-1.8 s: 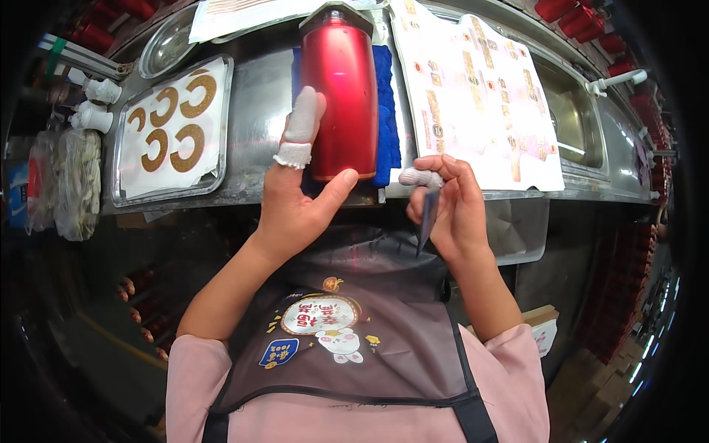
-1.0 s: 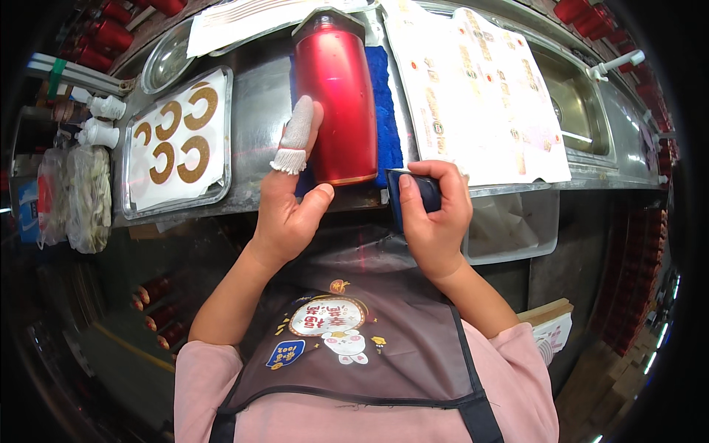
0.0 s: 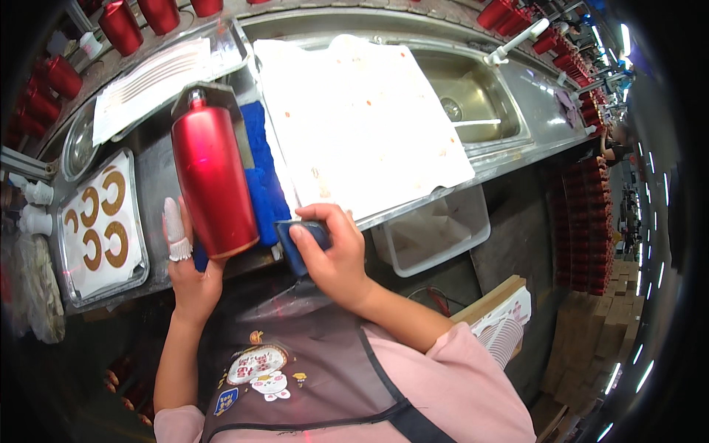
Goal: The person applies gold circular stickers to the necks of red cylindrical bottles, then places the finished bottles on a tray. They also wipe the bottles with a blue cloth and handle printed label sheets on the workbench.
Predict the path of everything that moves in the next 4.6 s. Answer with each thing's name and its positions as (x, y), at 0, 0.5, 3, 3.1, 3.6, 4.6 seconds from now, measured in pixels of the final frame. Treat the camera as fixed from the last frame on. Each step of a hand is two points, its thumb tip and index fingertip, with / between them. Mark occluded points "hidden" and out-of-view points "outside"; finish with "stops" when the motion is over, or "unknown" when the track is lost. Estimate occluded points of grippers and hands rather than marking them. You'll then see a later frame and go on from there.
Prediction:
dark blue squeegee card: (301, 243) (460, 123) (304, 261) (306, 261) hidden hidden
gold-lettered label decal: (409, 86) (409, 86) (236, 190) stops
left hand: (226, 246)/(182, 199) (221, 263)/(173, 195) (197, 223)/(177, 187) (197, 222)/(172, 186) (245, 259)/(183, 187) (215, 229)/(182, 182)
right hand: (293, 227)/(296, 210) (463, 99)/(465, 101) (273, 210)/(278, 210) (275, 210)/(280, 206) (243, 216)/(231, 149) (228, 215)/(209, 147)

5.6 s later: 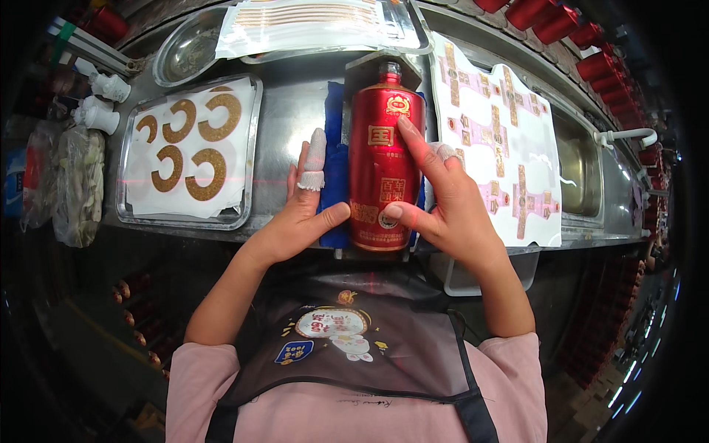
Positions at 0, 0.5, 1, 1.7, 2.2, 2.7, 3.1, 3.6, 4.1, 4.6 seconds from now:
dark blue squeegee card: hidden hidden hidden hidden hidden (440, 255) (435, 256) (439, 252) (448, 245) (423, 223)
left hand: (350, 206)/(317, 136) (361, 214)/(327, 129) (380, 238)/(365, 148) (381, 237)/(383, 155) (382, 228)/(378, 146) (370, 218)/(366, 140) (370, 226)/(374, 154) (370, 223)/(366, 145) (373, 224)/(352, 135) unknown
right hand: (389, 212)/(402, 126) (394, 215)/(407, 134) (391, 223)/(397, 143) (388, 228)/(395, 149) (389, 217)/(405, 128) (396, 223)/(408, 138) (392, 235)/(402, 146) (398, 227)/(405, 146) (425, 201)/(432, 134) (423, 217)/(432, 181)

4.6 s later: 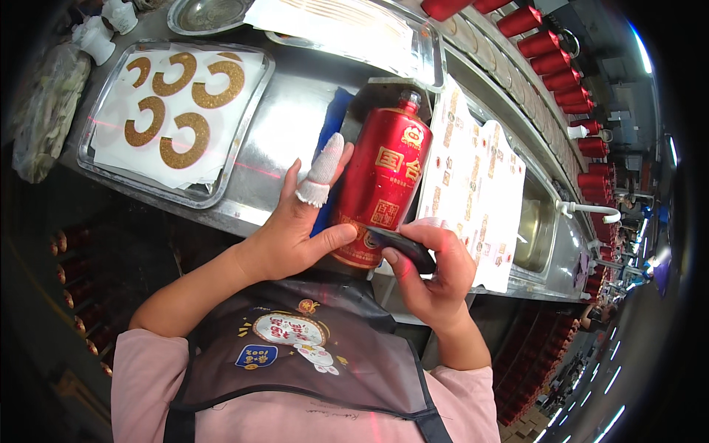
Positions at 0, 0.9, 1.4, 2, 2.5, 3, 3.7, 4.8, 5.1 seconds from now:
red bottle with gold shoulder: (382, 183) (381, 184) (378, 183) (377, 180) (378, 180) (373, 181) (367, 173) (378, 180) (378, 181)
dark blue squeegee card: (402, 248) (450, 157) (465, 143) (316, 279) (380, 233) (431, 159) (412, 250) (409, 246) (419, 258)
gold-lettered label decal: (387, 197) (388, 198) (386, 195) (383, 189) (385, 186) (373, 190) (343, 176) (389, 208) (390, 208)
right hand: (401, 242)/(424, 212) (439, 165)/(454, 152) (440, 148)/(456, 136) (326, 291)/(320, 283) (368, 233)/(377, 216) (412, 166)/(424, 155) (397, 241)/(411, 240) (389, 234)/(406, 232) (403, 249)/(419, 250)

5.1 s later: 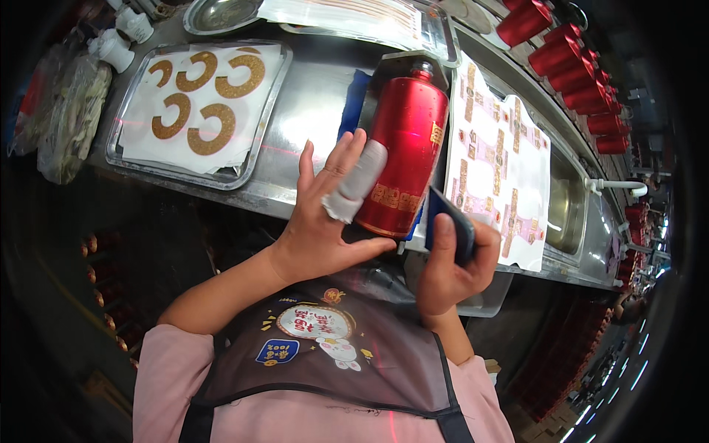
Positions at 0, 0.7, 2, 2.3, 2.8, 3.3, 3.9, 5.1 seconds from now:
red bottle with gold shoulder: (402, 153) (405, 146) (396, 148) (397, 148) (390, 146) (391, 144) (397, 147) (222, 237)
dark blue squeegee card: (449, 225) (414, 221) (420, 169) (401, 209) (425, 171) (391, 240) (442, 194) hidden
gold-lettered label decal: (417, 181) (423, 170) (408, 156) (405, 165) (371, 151) (365, 153) (391, 158) (234, 257)
left hand: (389, 243)/(398, 165) (373, 230)/(372, 172) (384, 232)/(378, 145) (375, 233)/(362, 136) (367, 226)/(357, 131) (376, 233)/(376, 131) (387, 242)/(393, 149) (153, 199)/(153, 192)
right hand: (431, 216)/(448, 216) (394, 221)/(407, 208) (414, 179)/(427, 166) (407, 186)/(413, 170) (414, 178)/(426, 169) (411, 218)/(417, 214) (434, 189)/(446, 186) (329, 263)/(275, 196)

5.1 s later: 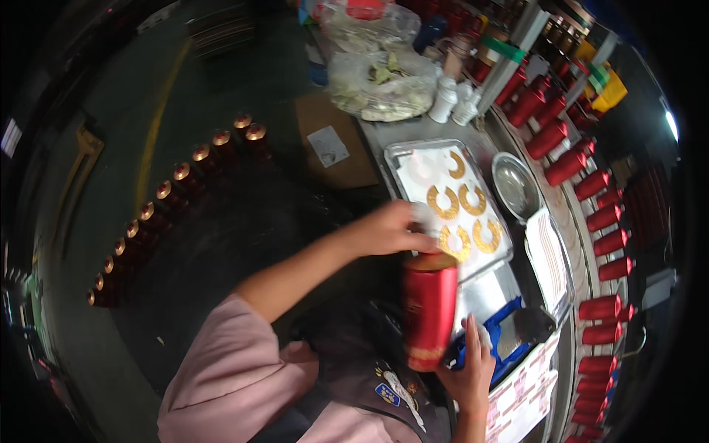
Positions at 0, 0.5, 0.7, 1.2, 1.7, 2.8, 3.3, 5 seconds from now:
red bottle with gold shoulder: (429, 305) (237, 167) (234, 165) (238, 160) hidden hidden hidden hidden
dark blue squeegee card: hidden hidden hidden hidden (509, 406) (482, 397) (524, 383) hidden
plain red bottle: hidden hidden hidden hidden (547, 123) (570, 169) (582, 198) (527, 224)
left hand: (435, 251)/(435, 246) (235, 158)/(228, 159) (231, 157)/(225, 157) (229, 154)/(227, 151) (336, 160)/(335, 146) (588, 149)/(582, 141) (606, 192)/(597, 181) (548, 172)/(553, 186)
right hand: (441, 362)/(475, 320) (545, 361)/(566, 340) (543, 372)/(561, 355) (531, 388)/(541, 381) (532, 386)/(528, 379) (499, 399)/(496, 390) (545, 360)/(548, 354) (542, 332)/(573, 320)

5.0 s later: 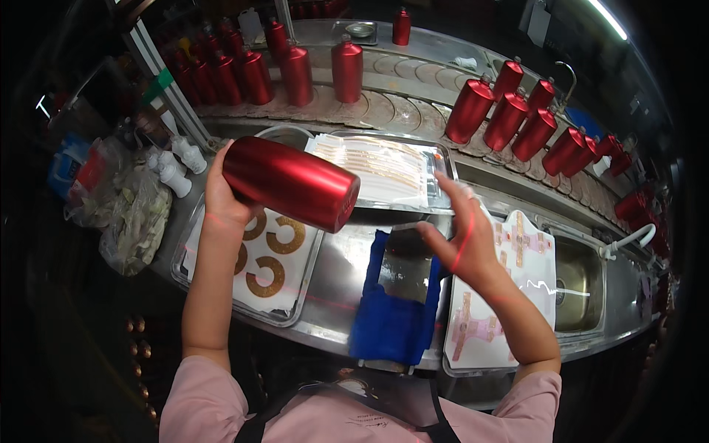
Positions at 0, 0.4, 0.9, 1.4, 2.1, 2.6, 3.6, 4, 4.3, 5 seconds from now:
dark blue squeegee card: hidden hidden hidden hidden hidden hidden hidden (326, 376) (378, 353) (363, 307)
plain red bottle: (290, 183) (358, 252) (339, 253) stops
gold C-shaped sticker: (229, 258) (229, 258) (233, 254) (215, 243) (215, 232) (199, 238) (193, 253) (266, 315) (322, 289) (334, 245)
left hand: (230, 140)/(253, 137) (367, 245)/(354, 227) (230, 255)/(211, 245) (205, 246)/(190, 236) (204, 232)/(188, 216) (191, 235)/(183, 219) (192, 249)/(185, 238) (249, 319)/(229, 276) (291, 297)/(286, 268) (312, 249)/(302, 212)
right hand: (425, 227)/(439, 173) (361, 311)/(377, 251) (408, 300)/(425, 251) (401, 295)/(410, 255) (412, 299)/(420, 263) (403, 299)/(410, 264) (286, 348)/(282, 328) (302, 333)/(304, 314) (365, 296)/(366, 254) (350, 252)/(377, 203)

